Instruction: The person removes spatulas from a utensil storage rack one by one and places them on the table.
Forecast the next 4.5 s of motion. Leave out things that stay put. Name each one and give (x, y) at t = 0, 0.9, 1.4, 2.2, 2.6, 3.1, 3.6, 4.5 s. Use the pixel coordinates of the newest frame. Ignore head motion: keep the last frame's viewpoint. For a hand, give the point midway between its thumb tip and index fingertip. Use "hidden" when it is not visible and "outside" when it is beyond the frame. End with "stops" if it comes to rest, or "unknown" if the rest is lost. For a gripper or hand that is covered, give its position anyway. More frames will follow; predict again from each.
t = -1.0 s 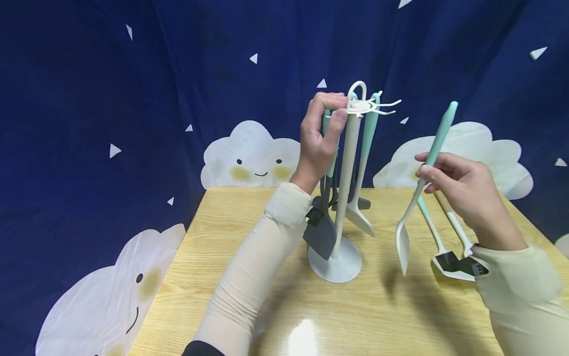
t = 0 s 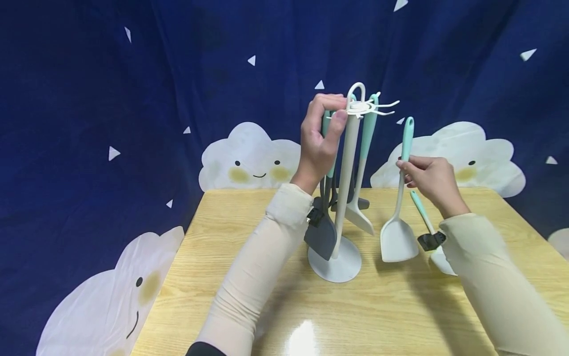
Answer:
white spatula with mint handle: hidden (395, 209) (399, 220) (402, 232) (403, 237) stops

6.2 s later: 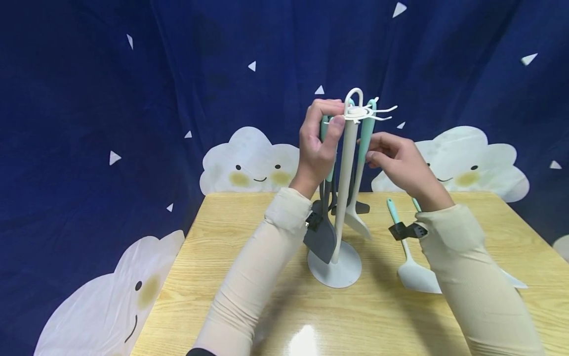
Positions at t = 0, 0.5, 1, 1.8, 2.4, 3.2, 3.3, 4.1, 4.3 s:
white spatula with mint handle: (359, 175) (357, 176) (362, 173) (364, 175) (367, 174) (373, 173) (374, 172) (394, 177) (397, 178)
right hand: (365, 148) (361, 152) (363, 154) (364, 155) (365, 154) (370, 148) (371, 148) (395, 148) (398, 149)

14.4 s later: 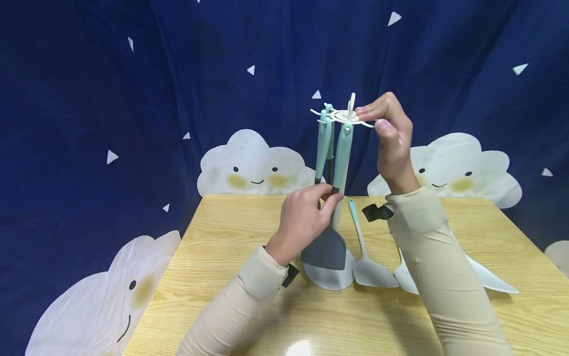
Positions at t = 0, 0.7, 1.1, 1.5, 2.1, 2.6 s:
dark gray spatula with mint handle: (333, 199) (331, 201) (331, 201) (331, 203) (322, 205) (294, 198)
left hand: (341, 197) (338, 198) (337, 199) (338, 203) (329, 206) (304, 198)

